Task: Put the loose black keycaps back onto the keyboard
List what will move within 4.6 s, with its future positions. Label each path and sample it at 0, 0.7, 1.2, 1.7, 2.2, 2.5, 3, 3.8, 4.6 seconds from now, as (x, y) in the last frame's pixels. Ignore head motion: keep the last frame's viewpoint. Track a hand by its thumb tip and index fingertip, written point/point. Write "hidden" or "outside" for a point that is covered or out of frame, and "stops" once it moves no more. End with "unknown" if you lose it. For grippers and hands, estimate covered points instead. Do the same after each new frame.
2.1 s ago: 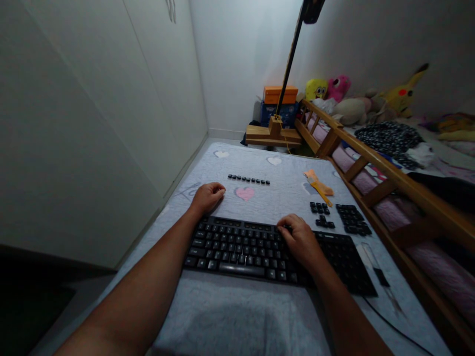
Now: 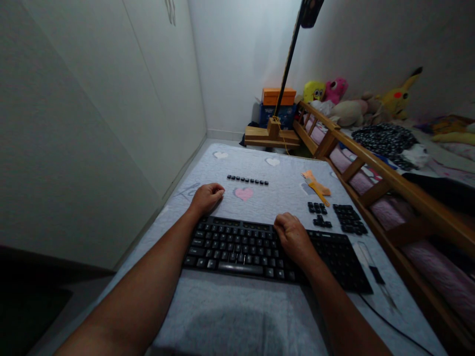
small black keycap: (266, 183) (266, 183) (266, 183) (266, 183) (266, 183) (266, 183) (266, 182) (267, 212) (266, 225)
right hand: (276, 224)/(275, 232) (276, 224)/(275, 231) (277, 225)/(275, 231) (278, 226)/(275, 230) (276, 202)/(274, 205) (271, 184)/(269, 181) (268, 184)/(265, 183) (271, 213)/(266, 213) (268, 228)/(263, 227)

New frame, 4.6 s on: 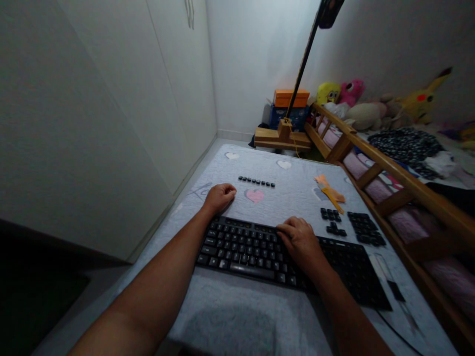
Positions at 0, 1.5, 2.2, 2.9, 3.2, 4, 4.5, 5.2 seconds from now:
right hand: (280, 232)/(274, 230) (280, 229)/(277, 232) (278, 227)/(276, 234) (277, 227)/(275, 235) (280, 228)/(277, 233) (285, 229)/(279, 228) (279, 189)/(276, 187) (274, 186)/(271, 186)

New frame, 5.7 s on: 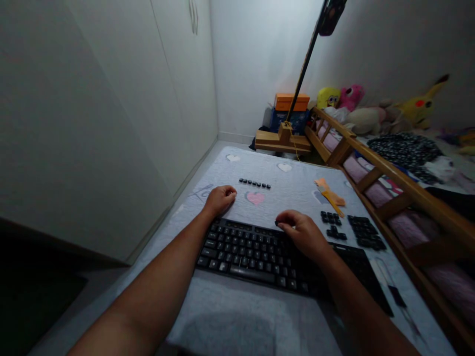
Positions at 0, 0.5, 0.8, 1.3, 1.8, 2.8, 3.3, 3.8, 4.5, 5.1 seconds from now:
right hand: (279, 224)/(276, 223) (275, 233)/(269, 233) (275, 234)/(270, 236) (275, 233)/(268, 232) (275, 232)/(270, 232) stops

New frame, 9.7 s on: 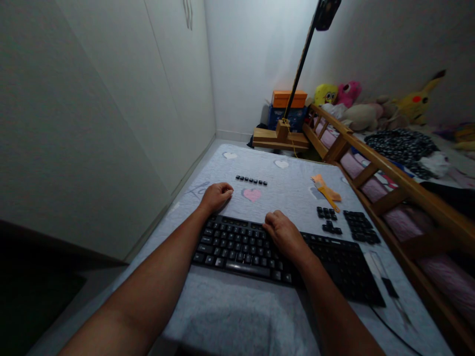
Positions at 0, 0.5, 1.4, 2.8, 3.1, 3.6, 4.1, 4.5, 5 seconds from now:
small black keycap: (265, 183) (265, 183) (265, 183) (266, 183) (268, 195) (262, 225) stops
right hand: (265, 224)/(266, 230) (265, 225)/(266, 228) (270, 197)/(268, 196) (268, 183)/(267, 185) (269, 194)/(268, 195) (264, 226)/(261, 227) stops

